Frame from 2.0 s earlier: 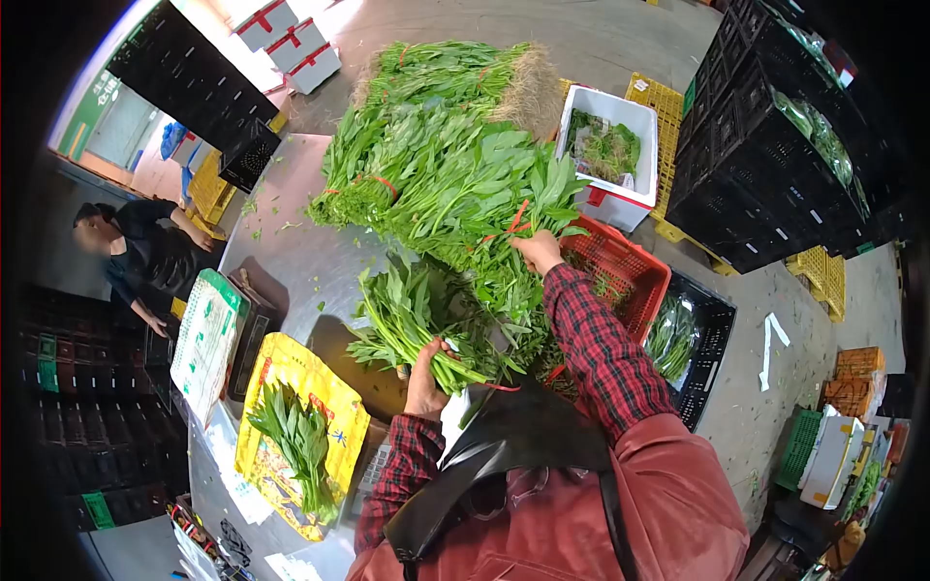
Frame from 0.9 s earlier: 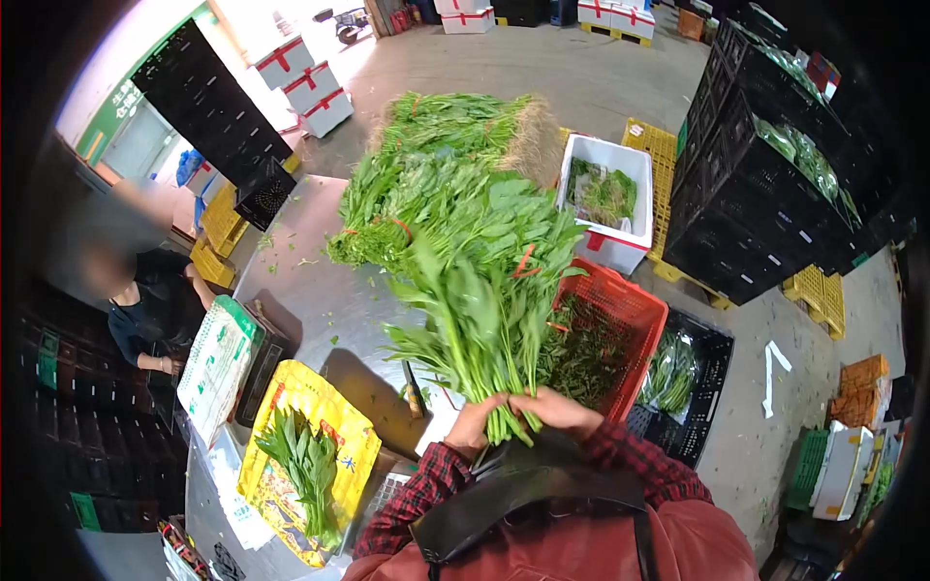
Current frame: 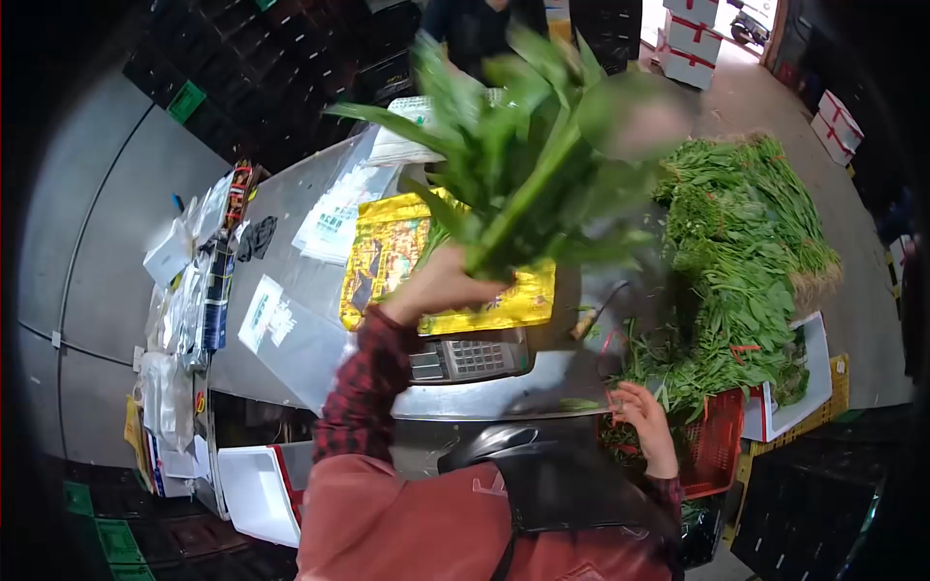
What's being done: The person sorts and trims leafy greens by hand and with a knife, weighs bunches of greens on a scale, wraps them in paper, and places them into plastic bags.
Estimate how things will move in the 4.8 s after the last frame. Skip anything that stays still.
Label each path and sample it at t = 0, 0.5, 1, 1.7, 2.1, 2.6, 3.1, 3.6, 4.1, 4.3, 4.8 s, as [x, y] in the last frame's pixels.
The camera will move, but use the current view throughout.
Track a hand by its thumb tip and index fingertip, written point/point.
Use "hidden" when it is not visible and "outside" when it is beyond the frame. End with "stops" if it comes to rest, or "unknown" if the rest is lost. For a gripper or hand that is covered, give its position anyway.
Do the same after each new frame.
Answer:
large bunch of leafy greens: [516, 167] [490, 258] [473, 267] [474, 255] [458, 260] stops
medium bunch of leafy greens: hidden hidden hidden [750, 355] [762, 383] [732, 344] [705, 330] [742, 341] [755, 330] [722, 291] [685, 251]
left hand: [510, 294]/[513, 264] [424, 314]/[413, 267] [400, 288]/[400, 266] [460, 296]/[449, 255] [548, 330]/[553, 298] [749, 373]/[747, 370] [712, 343]/[705, 338] [760, 341]/[766, 335] [750, 296]/[757, 290] [716, 255]/[724, 247] [625, 253]/[638, 252]
right hand: [622, 407]/[619, 388] [546, 386]/[555, 362] [495, 338]/[493, 329] [719, 354]/[714, 363] [720, 390]/[726, 386] [726, 419]/[755, 409] [718, 439]/[742, 436] [729, 429]/[726, 418] [747, 419]/[749, 385] [732, 436]/[745, 410] [644, 355]/[645, 347]

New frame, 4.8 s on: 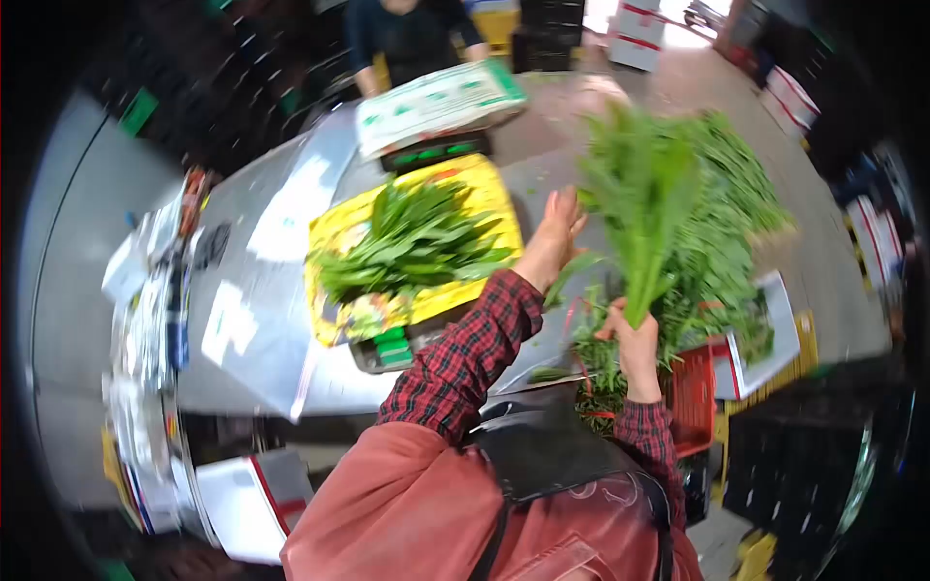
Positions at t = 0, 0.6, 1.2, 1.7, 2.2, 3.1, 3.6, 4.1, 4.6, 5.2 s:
medium bunch of leafy greens: [641, 211] [403, 140] hidden hidden hidden hidden hidden hidden hidden hidden
few stalks of greens: hidden hidden [695, 289] [710, 320] [719, 328] [516, 177] [541, 248] [512, 238] [374, 191] hidden
left hand: [584, 214]/[596, 215] [382, 244]/[377, 220] [387, 262]/[373, 214] [559, 315]/[570, 297] [605, 347]/[618, 331] [546, 268]/[555, 267] [549, 299]/[557, 298] [523, 295]/[526, 289] [347, 246]/[345, 231] [317, 311]/[302, 283]
right hand: [612, 312]/[612, 305] [537, 347]/[546, 312] [692, 318]/[693, 320] [681, 313]/[681, 318] [694, 339]/[690, 345] [612, 323]/[617, 315] [568, 322]/[568, 314] [540, 325]/[541, 309] [562, 344]/[562, 331] [642, 282]/[650, 267]

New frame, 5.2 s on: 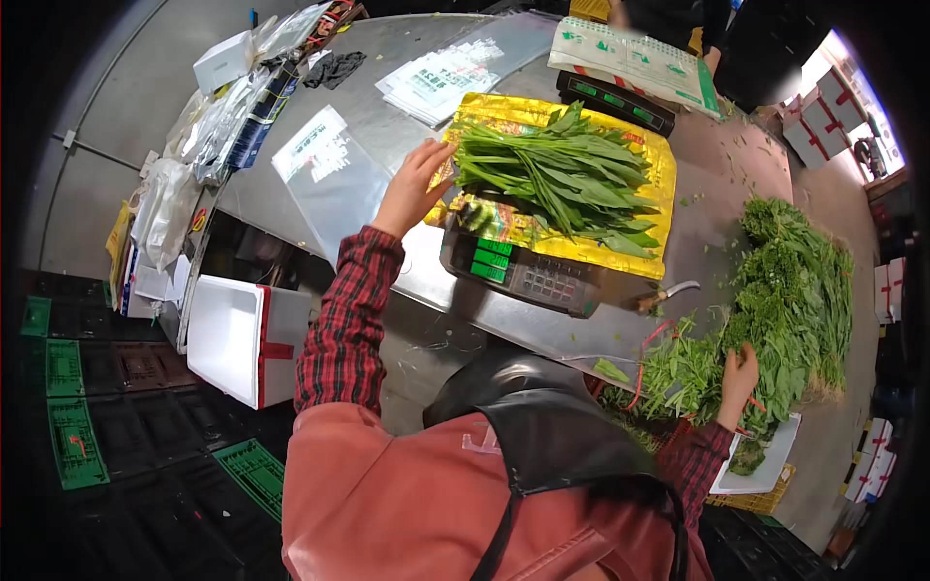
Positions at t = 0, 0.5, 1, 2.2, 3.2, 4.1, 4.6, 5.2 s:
yellow wrapping sheet: [555, 184] [550, 183] [551, 168] [571, 213] [490, 265] [431, 265] [419, 255] [464, 181]
large bunch of leafy greens: [555, 177] [551, 173] [543, 168] [586, 196] hidden hidden hidden hidden
clear printed plastic bag: [334, 186] [334, 186] [334, 186] [334, 186] [334, 186] [318, 178] [305, 175] [268, 172]
left hand: [452, 183]/[456, 147] [490, 243]/[502, 219] [508, 210]/[511, 202] [518, 150]/[522, 145] [461, 276]/[473, 245] [346, 213]/[349, 212] [347, 215]/[352, 189] [355, 196]/[345, 133]
right hand: [732, 350]/[745, 342] [583, 234]/[583, 231] [547, 133]/[553, 120] [522, 211]/[526, 171] [525, 334]/[521, 261] [413, 310]/[410, 254] [400, 294]/[393, 242] [374, 172]/[358, 122]

